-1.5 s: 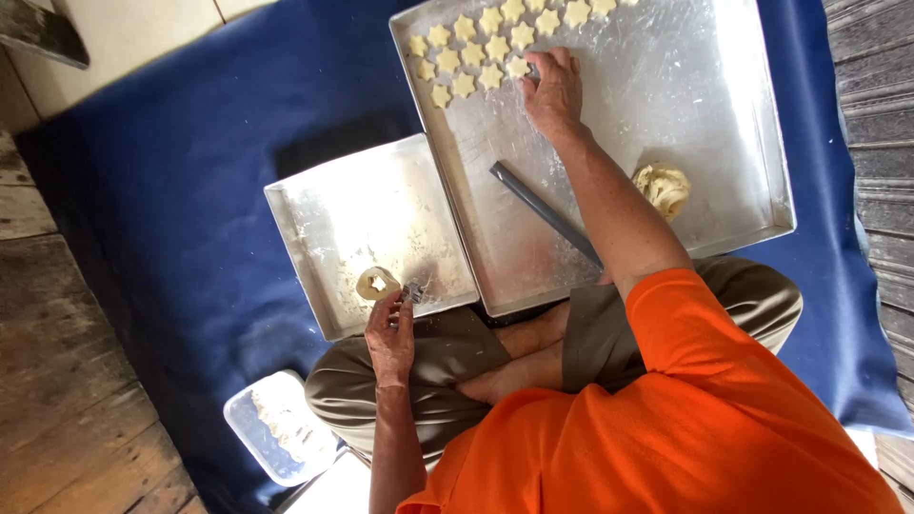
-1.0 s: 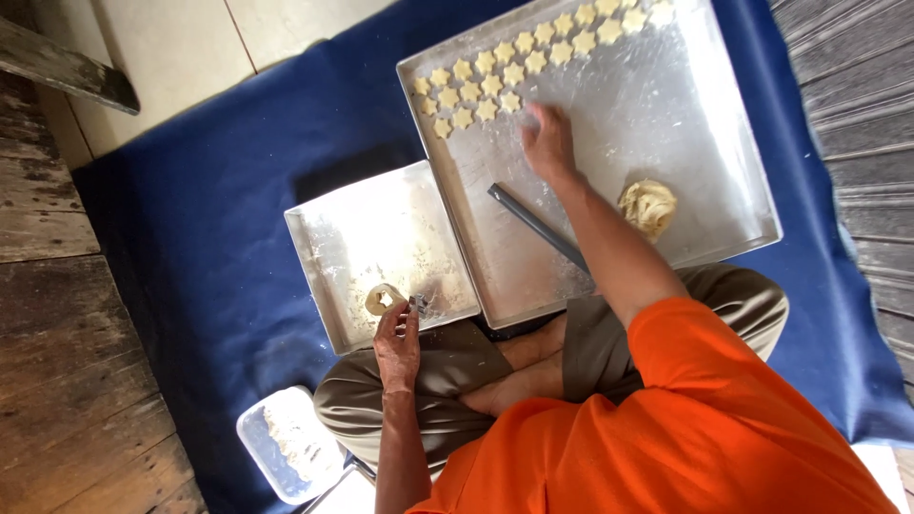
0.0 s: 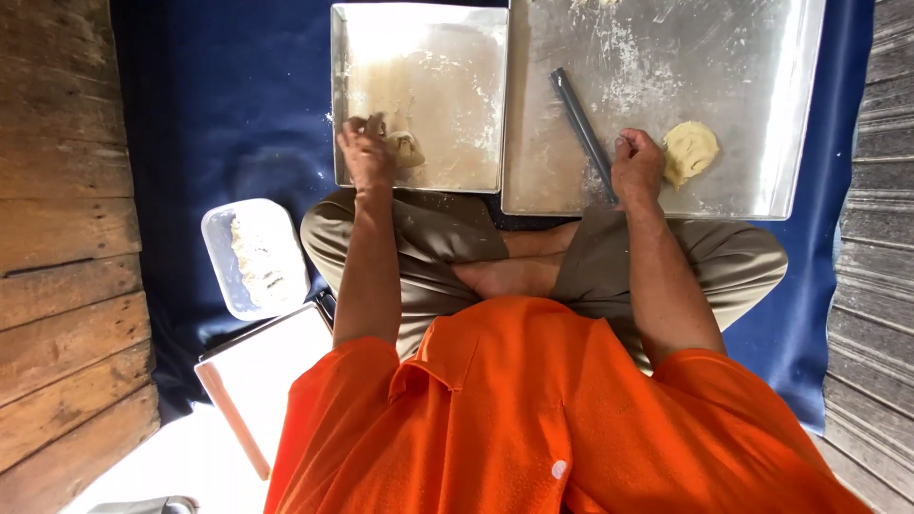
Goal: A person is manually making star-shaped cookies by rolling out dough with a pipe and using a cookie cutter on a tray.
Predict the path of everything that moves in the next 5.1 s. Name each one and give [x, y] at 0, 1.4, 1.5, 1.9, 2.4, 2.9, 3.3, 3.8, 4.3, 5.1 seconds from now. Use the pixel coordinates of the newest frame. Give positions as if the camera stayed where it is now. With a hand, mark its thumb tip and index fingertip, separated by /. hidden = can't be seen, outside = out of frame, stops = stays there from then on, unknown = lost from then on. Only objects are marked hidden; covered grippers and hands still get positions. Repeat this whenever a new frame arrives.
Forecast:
small piece of dough: [371, 130] [527, 191] [529, 193] [530, 193] [533, 189] [539, 180] [543, 173] [550, 164] [546, 181] [535, 177]
left hand: [386, 136]/[380, 113] [523, 188]/[528, 183] [524, 188]/[528, 184] [525, 191]/[527, 186] [525, 197]/[527, 191] [520, 201]/[524, 191] [521, 196]/[520, 194] [546, 166]/[554, 151] [550, 177]/[548, 166] [542, 174]/[541, 168]
right hand: [619, 142]/[619, 135] [667, 179]/[679, 175] [672, 179]/[678, 173] [669, 172]/[667, 172] [666, 176]/[674, 177] [644, 187]/[658, 186] [658, 165]/[645, 175] [586, 162]/[578, 156] [565, 170]/[566, 163] [561, 168]/[565, 164]

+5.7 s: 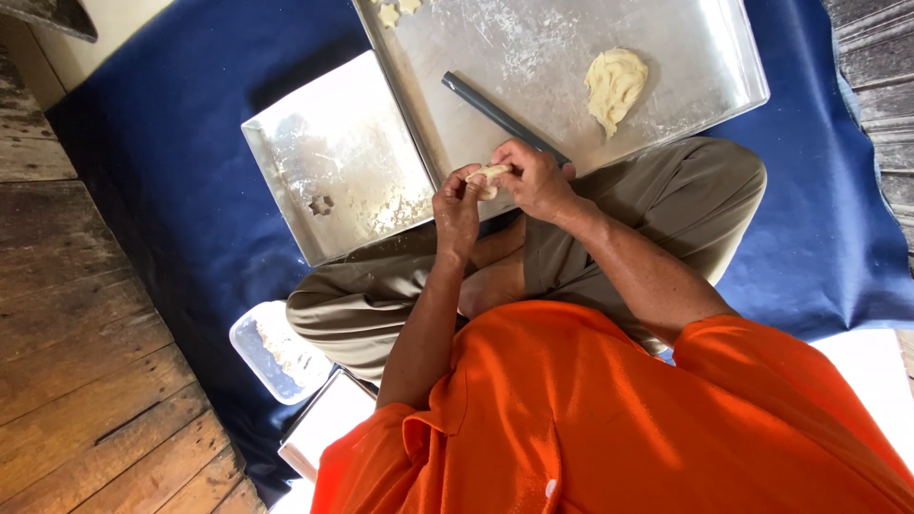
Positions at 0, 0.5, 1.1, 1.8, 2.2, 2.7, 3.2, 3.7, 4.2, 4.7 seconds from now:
small piece of dough: [487, 178] [488, 164] [480, 159] [486, 162] [484, 163] [485, 164] [474, 165] [479, 177] stops
left hand: [479, 174]/[478, 167] [483, 167]/[467, 147] [479, 160]/[477, 155] [467, 160]/[474, 158] [470, 159]/[477, 159] [465, 158]/[463, 151] [455, 164]/[469, 164] [479, 166]/[481, 167] [465, 175]/[477, 174] [455, 168]/[461, 171]
right hand: [491, 178]/[493, 158] [488, 178]/[487, 150] [494, 148]/[496, 142] [498, 148]/[501, 139] [490, 155]/[480, 144] [488, 167]/[492, 141] [485, 161]/[482, 148] [484, 165]/[480, 156] [484, 163]/[475, 156] [486, 168]/[485, 148]

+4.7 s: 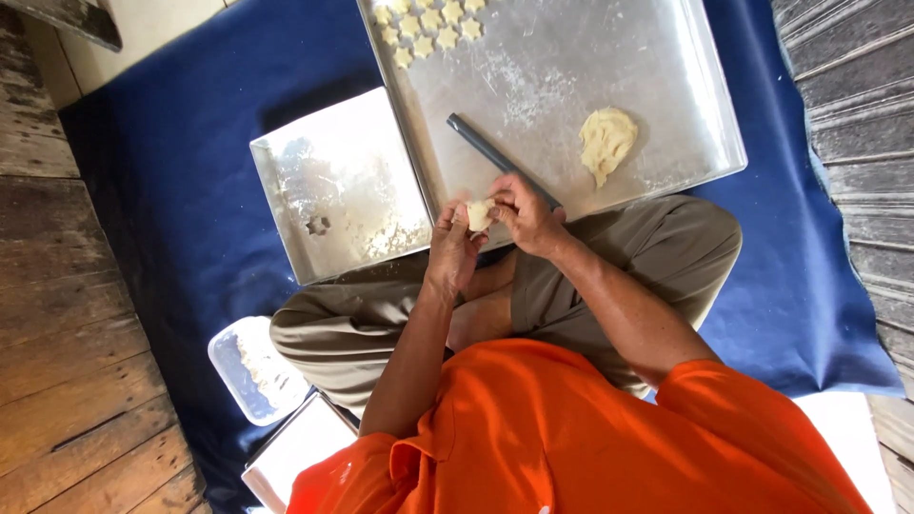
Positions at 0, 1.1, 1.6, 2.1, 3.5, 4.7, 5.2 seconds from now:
left hand: [460, 204]/[465, 208] [484, 214]/[488, 217] [458, 210]/[467, 206] [466, 206]/[477, 200] [464, 208]/[481, 209] [460, 205]/[480, 210] [467, 208]/[475, 212]
right hand: [488, 207]/[489, 188] [481, 216]/[485, 193] [470, 218]/[468, 191] [489, 195]/[486, 200] [491, 186]/[487, 206] [474, 236]/[470, 216] [492, 191]/[485, 191]

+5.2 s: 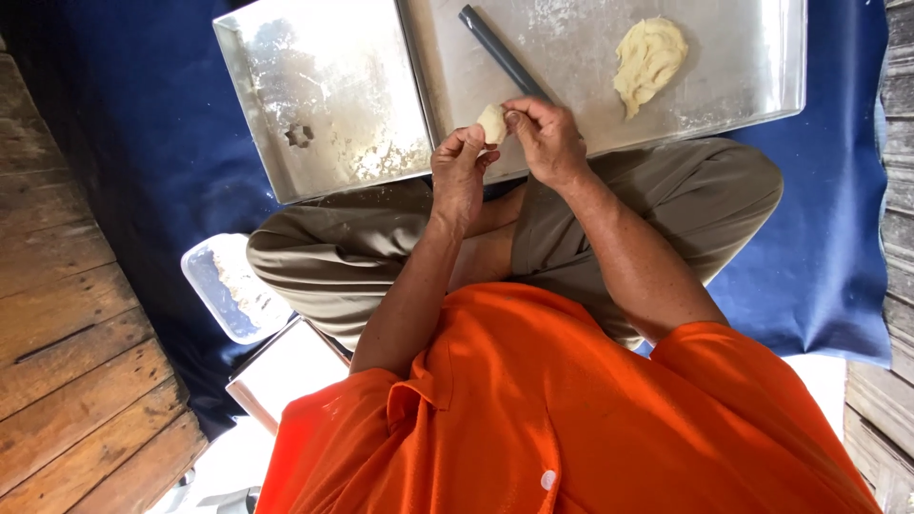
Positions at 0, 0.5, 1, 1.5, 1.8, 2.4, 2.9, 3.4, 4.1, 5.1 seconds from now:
small piece of dough: [491, 124] [492, 136] [501, 119] [485, 123] [490, 125] [496, 129] [481, 129] [486, 144] [489, 118] [486, 125]
left hand: [478, 128]/[486, 133] [478, 122]/[490, 127] [497, 135]/[502, 133] [468, 128]/[476, 109] [480, 130]/[478, 115] [482, 137]/[489, 137] [475, 134]/[440, 105] [467, 130]/[486, 132] [483, 133]/[481, 131] [450, 118]/[477, 114]
right hand: [511, 110]/[501, 109] [488, 153]/[505, 148] [499, 130]/[513, 115] [486, 138]/[499, 121] [488, 136]/[501, 121] [507, 117]/[508, 124] [488, 138]/[490, 122] [479, 157]/[487, 139] [499, 127]/[499, 119] [482, 143]/[501, 131]

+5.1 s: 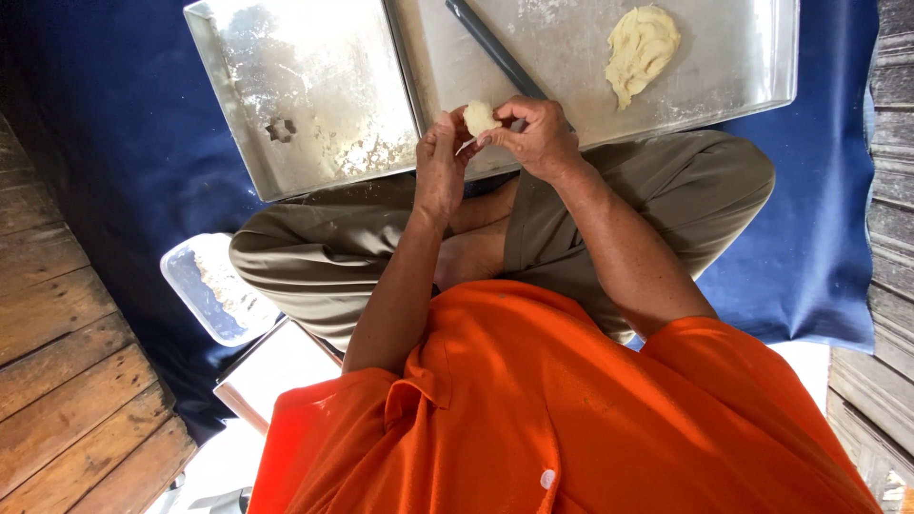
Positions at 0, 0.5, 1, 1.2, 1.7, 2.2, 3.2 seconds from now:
dark grey pipe: [501, 59] [501, 59] [516, 60] [521, 51] [539, 29] [517, 94] [524, 83]
small piece of dough: [480, 119] [480, 126] [490, 105] [507, 99] [508, 91] [515, 79] [515, 79]
left hand: [444, 112]/[471, 107] [452, 117]/[491, 127] [492, 112]/[479, 85] [496, 105]/[492, 77] [542, 126]/[539, 91] [476, 109]/[474, 77] [502, 82]/[483, 46]
right hand: [477, 138]/[496, 125] [478, 147]/[487, 111] [520, 125]/[539, 94] [548, 101]/[554, 77] [560, 74]/[563, 42] [562, 106]/[544, 84] [544, 74]/[539, 37]

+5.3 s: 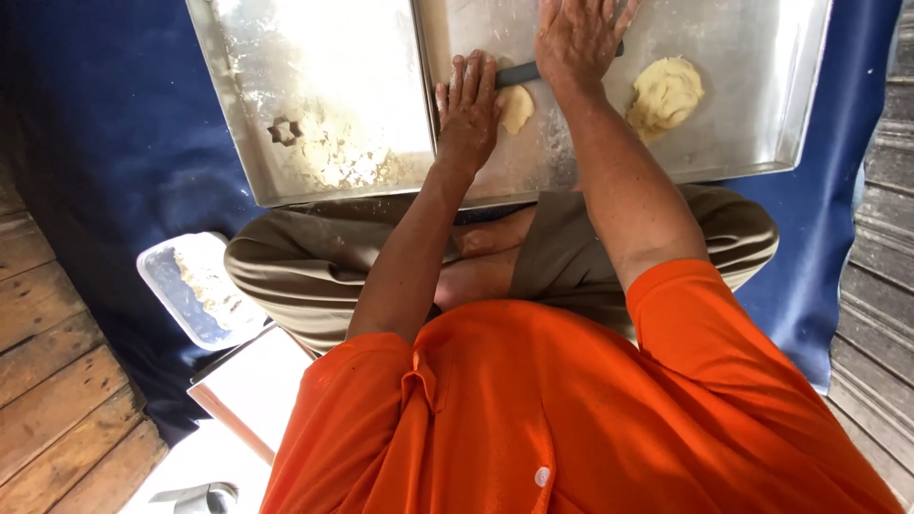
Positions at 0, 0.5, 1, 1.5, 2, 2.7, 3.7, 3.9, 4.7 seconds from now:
dark grey pipe: [520, 73] [517, 83] [520, 96] [522, 100] [521, 105] [521, 118] stops
left hand: [502, 100]/[489, 59] [499, 119]/[494, 81] [504, 123]/[499, 84] [495, 140]/[499, 101] [486, 142]/[489, 101] [482, 152]/[483, 120] [493, 152]/[478, 111] [491, 145]/[478, 102] [520, 131]/[490, 88]

